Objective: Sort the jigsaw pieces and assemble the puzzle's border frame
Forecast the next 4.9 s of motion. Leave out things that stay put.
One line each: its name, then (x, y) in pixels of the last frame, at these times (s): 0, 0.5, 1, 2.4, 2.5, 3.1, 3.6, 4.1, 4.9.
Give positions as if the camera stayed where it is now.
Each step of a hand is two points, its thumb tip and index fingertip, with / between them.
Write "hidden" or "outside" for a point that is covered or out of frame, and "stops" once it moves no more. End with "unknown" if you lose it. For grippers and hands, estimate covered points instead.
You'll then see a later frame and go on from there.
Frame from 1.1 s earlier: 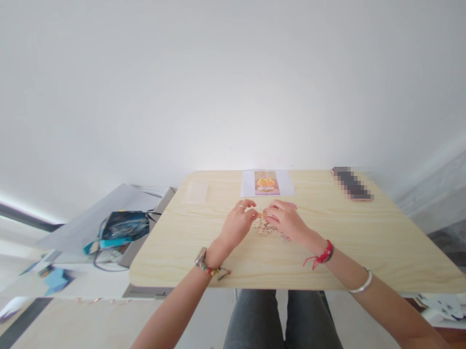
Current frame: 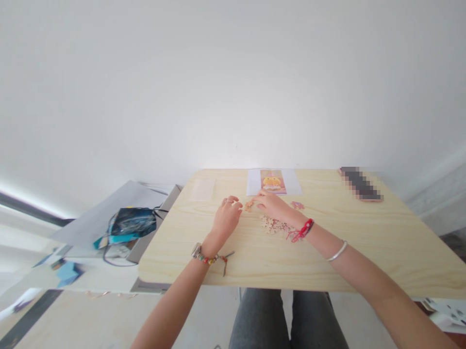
small yellow-orange jigsaw piece: hidden hidden hidden hidden (265, 224) (261, 214) (259, 213) (247, 206) hidden
left hand: (239, 210)/(243, 210) (258, 217)/(260, 218) (256, 210)/(259, 215) (251, 223)/(254, 220) (257, 228)/(260, 224) (256, 215)/(258, 218) (253, 215)/(256, 214) (241, 208)/(243, 209) (259, 224)/(263, 221)
right hand: (259, 205)/(254, 206) (265, 220)/(266, 223) (267, 211)/(266, 216) (268, 216)/(266, 217) (269, 222)/(267, 224) (267, 218)/(261, 215) (264, 214)/(263, 217) (251, 207)/(251, 211) (278, 222)/(276, 225)

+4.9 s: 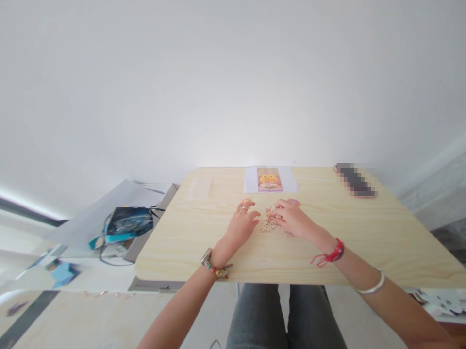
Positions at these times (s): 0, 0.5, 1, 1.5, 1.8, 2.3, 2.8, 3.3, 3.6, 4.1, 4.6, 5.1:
small yellow-orange jigsaw piece: hidden (265, 218) (263, 215) (253, 211) (241, 204) hidden hidden hidden hidden hidden hidden hidden
small yellow-orange jigsaw piece: hidden hidden hidden hidden hidden hidden hidden hidden (262, 223) (261, 215) (249, 215) (239, 207)
left hand: (256, 221)/(260, 218) (262, 219)/(263, 220) (258, 213)/(264, 219) (246, 214)/(248, 212) (235, 205)/(237, 205) (230, 206)/(234, 202) (259, 228)/(259, 225) (253, 222)/(259, 221) (256, 222)/(259, 225) (255, 216)/(258, 217) (243, 216)/(246, 217) (234, 207)/(236, 210)
right hand: (274, 219)/(273, 222) (267, 215)/(267, 219) (269, 212)/(266, 216) (258, 211)/(258, 215) (246, 203)/(248, 206) (254, 202)/(255, 206) (272, 224)/(266, 225) (265, 225)/(266, 228) (265, 223)/(265, 226) (265, 215)/(262, 218) (253, 214)/(254, 219) (245, 207)/(245, 210)

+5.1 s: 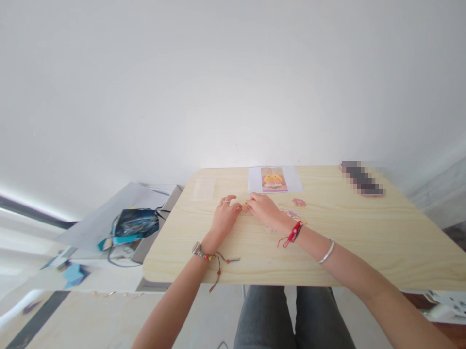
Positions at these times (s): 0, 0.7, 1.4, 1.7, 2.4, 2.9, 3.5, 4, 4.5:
small pink-purple jigsaw piece: hidden hidden (272, 213) (273, 213) (293, 208) (297, 202) hidden hidden hidden
left hand: (239, 208)/(240, 211) (262, 230)/(265, 228) (269, 217)/(268, 217) (269, 219)/(270, 218) (287, 210)/(287, 212) (294, 200)/(294, 200) (257, 231)/(264, 230) (260, 227)/(265, 221) (270, 218)/(270, 218)
right hand: (249, 207)/(250, 211) (274, 228)/(274, 231) (274, 211)/(273, 215) (276, 212)/(275, 217) (299, 209)/(295, 211) (303, 201)/(303, 205) (270, 236)/(272, 235) (272, 222)/(271, 228) (277, 218)/(272, 214)

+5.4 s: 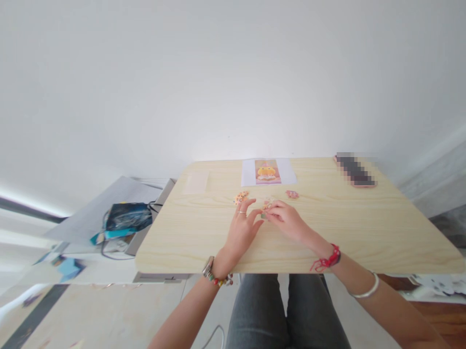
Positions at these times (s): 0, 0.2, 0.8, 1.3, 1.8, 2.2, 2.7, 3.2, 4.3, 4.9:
small greyish-purple jigsaw piece: (264, 216) (266, 214) (284, 201) (294, 195) hidden hidden hidden hidden hidden hidden
small yellow-orange jigsaw piece: hidden hidden hidden hidden hidden (264, 213) (262, 212) (261, 212) (236, 202) hidden
left hand: (260, 219)/(263, 214) (264, 215)/(266, 212) (283, 203)/(283, 200) (289, 190)/(288, 181) (253, 218)/(256, 214) (261, 213)/(259, 213) (258, 214)/(258, 214) (258, 212)/(258, 211) (234, 203)/(234, 201) (253, 217)/(254, 213)
right hand: (266, 215)/(264, 221) (269, 212)/(267, 212) (289, 203)/(284, 201) (298, 194)/(296, 194) (272, 214)/(272, 215) (268, 212)/(267, 214) (264, 214)/(265, 214) (262, 213)/(264, 213) (240, 201)/(242, 203) (263, 216)/(264, 218)

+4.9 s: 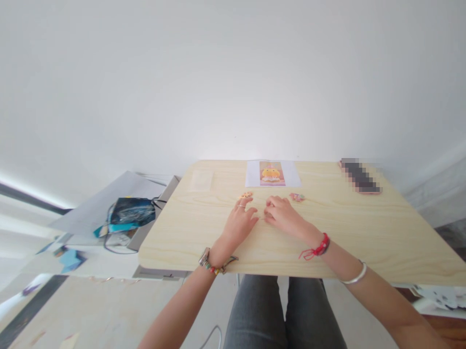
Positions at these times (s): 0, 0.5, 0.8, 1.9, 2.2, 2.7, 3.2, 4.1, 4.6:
small pink-purple jigsaw piece: hidden (261, 207) (262, 205) (276, 205) (291, 198) (299, 196) hidden hidden hidden
small pink-purple jigsaw piece: hidden hidden hidden hidden hidden hidden hidden (272, 206) (285, 205)
left hand: (256, 218)/(258, 214) (257, 215)/(259, 211) (259, 210)/(260, 208) (271, 208)/(273, 205) (288, 200)/(288, 196) (296, 195)/(295, 193) (254, 210)/(257, 205) (268, 207)/(268, 204) (280, 206)/(281, 204)
right hand: (266, 217)/(267, 219) (265, 207)/(265, 212) (266, 205)/(263, 211) (280, 208)/(276, 207) (295, 201)/(292, 200) (304, 197)/(301, 198) (279, 206)/(277, 208) (275, 205)/(274, 207) (289, 206)/(285, 208)

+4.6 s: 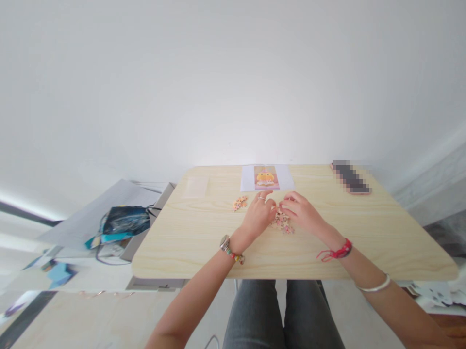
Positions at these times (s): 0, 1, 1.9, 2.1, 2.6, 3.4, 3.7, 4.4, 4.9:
small pink-purple jigsaw piece: hidden hidden (265, 202) (269, 201) (283, 200) (297, 200) hidden hidden hidden
left hand: (274, 209)/(275, 208) (257, 207)/(261, 201) (261, 206)/(262, 204) (265, 204)/(265, 205) (278, 202)/(277, 204) (274, 198)/(276, 197) (258, 205)/(262, 202) (265, 206)/(268, 198) (273, 202)/(276, 200)
right hand: (283, 209)/(280, 211) (285, 205)/(281, 206) (269, 200)/(268, 205) (273, 200)/(273, 205) (290, 201)/(285, 203) (300, 201)/(298, 204) (283, 204)/(281, 207) (276, 201)/(275, 204) (277, 202)/(279, 207)

